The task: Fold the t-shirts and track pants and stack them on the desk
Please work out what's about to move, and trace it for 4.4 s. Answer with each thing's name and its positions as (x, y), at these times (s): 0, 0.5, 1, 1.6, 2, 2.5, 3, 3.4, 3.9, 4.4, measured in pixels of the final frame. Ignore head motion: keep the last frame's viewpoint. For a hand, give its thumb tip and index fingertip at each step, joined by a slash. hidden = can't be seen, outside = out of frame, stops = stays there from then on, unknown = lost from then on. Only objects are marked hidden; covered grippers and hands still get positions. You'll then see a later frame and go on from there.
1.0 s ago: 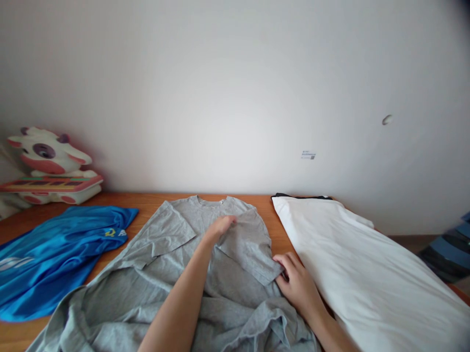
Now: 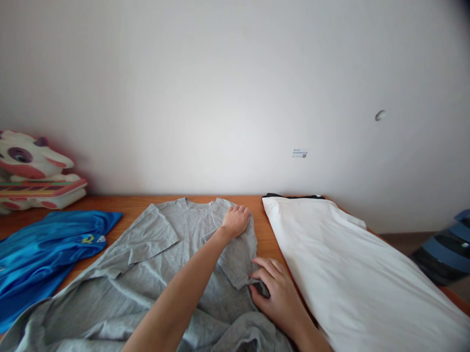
gray t-shirt: (175, 272) (174, 274) (173, 276) (164, 293) (164, 293) (164, 293) (167, 294) (170, 296) (187, 284) (187, 284)
left hand: (248, 217)/(248, 215) (249, 223)/(251, 219) (256, 232)/(258, 232) (228, 254)/(232, 238) (144, 246)/(148, 233) (155, 243)/(160, 233) (140, 253)/(138, 251) (150, 269)/(157, 255) (176, 271)/(179, 244) (173, 276)/(172, 262)
right hand: (258, 286)/(252, 283) (248, 298)/(240, 285) (248, 295)/(241, 292) (247, 289)/(246, 302) (227, 248)/(229, 239) (216, 236)/(222, 225) (213, 240)/(214, 234) (212, 251)/(212, 240) (213, 248)/(213, 236) (217, 245)/(220, 249)

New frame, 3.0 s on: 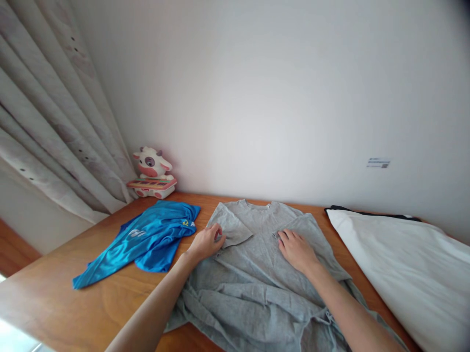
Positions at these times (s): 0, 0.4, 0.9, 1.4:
left hand: (224, 237)/(221, 236) (236, 251)/(238, 242) (255, 259)/(251, 237) (252, 263)/(250, 250)
right hand: (281, 240)/(278, 234) (282, 250)/(278, 240) (282, 246)/(279, 236) (291, 244)/(292, 249)

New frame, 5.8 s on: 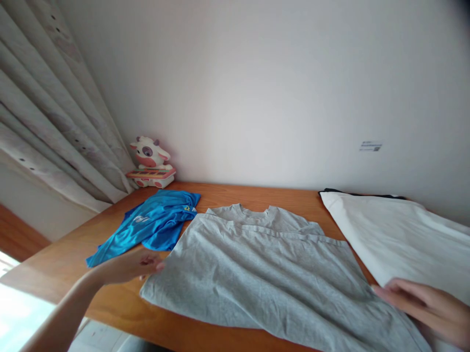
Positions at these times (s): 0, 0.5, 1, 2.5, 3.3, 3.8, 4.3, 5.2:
gray t-shirt: (264, 272) (264, 269) (258, 251) (265, 276) (267, 262) (268, 266) (270, 264) (267, 267)
left hand: (165, 266)/(157, 274) (202, 221)/(193, 224) (196, 203)/(190, 203) (212, 252)/(213, 254) (226, 201)/(231, 201) (210, 218)/(207, 213) (199, 216)/(202, 215) (236, 215)/(236, 213)

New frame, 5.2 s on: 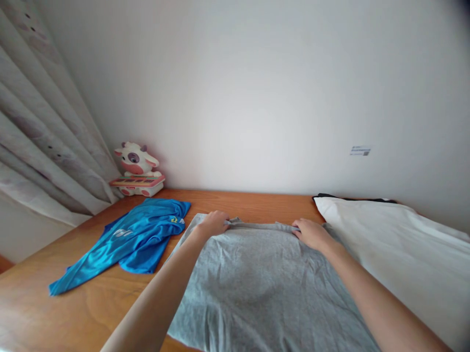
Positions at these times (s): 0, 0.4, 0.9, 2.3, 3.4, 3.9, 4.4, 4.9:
gray t-shirt: (261, 284) (260, 279) (261, 277) (261, 277) (261, 277) (261, 277) (261, 277) (255, 268)
left hand: (228, 225)/(228, 223) (229, 215)/(232, 211) (240, 233)/(237, 222) (227, 217)/(238, 210) (227, 217)/(242, 207) (261, 230)/(264, 225) (214, 224)/(207, 216) (211, 221)/(203, 217)
right hand: (294, 230)/(292, 230) (294, 217)/(290, 215) (277, 233)/(278, 227) (271, 217)/(267, 216) (289, 220)/(275, 211) (265, 222)/(263, 221) (287, 229)/(293, 219) (298, 227)/(310, 226)

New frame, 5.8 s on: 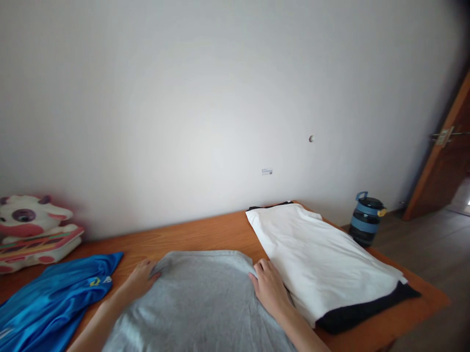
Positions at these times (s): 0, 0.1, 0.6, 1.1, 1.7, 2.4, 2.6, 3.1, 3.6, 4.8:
gray t-shirt: (204, 303) (206, 301) (206, 294) (274, 261) (320, 261) (321, 251) stops
left hand: (160, 271)/(161, 269) (162, 269)/(163, 267) (164, 261)/(162, 262) (238, 187)/(237, 187) (314, 311)/(322, 287) (312, 275)/(316, 270) (282, 284)/(288, 273) (239, 273)/(247, 274) (238, 273)/(245, 273) (214, 246)/(214, 247)
right hand: (254, 273)/(254, 273) (257, 274)/(257, 276) (271, 292)/(260, 283) unknown

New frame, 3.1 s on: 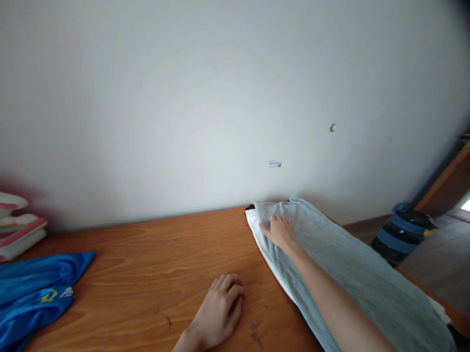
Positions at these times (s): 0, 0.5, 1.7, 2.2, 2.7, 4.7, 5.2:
blue sports shirt: (33, 293) (33, 293) (33, 293) (33, 293) (33, 293) (148, 324) (119, 329)
left hand: (237, 299)/(246, 301) (235, 298)/(244, 299) (206, 260)/(206, 258) (197, 269)/(192, 261) (120, 343)/(130, 319) (159, 330)/(165, 305) (115, 299)/(122, 300)
right hand: (262, 226)/(269, 223) (257, 217)/(258, 217) (229, 245)/(229, 240) (200, 278)/(201, 266) (174, 312)/(175, 294) (202, 273)/(198, 287) (179, 310)/(185, 303)

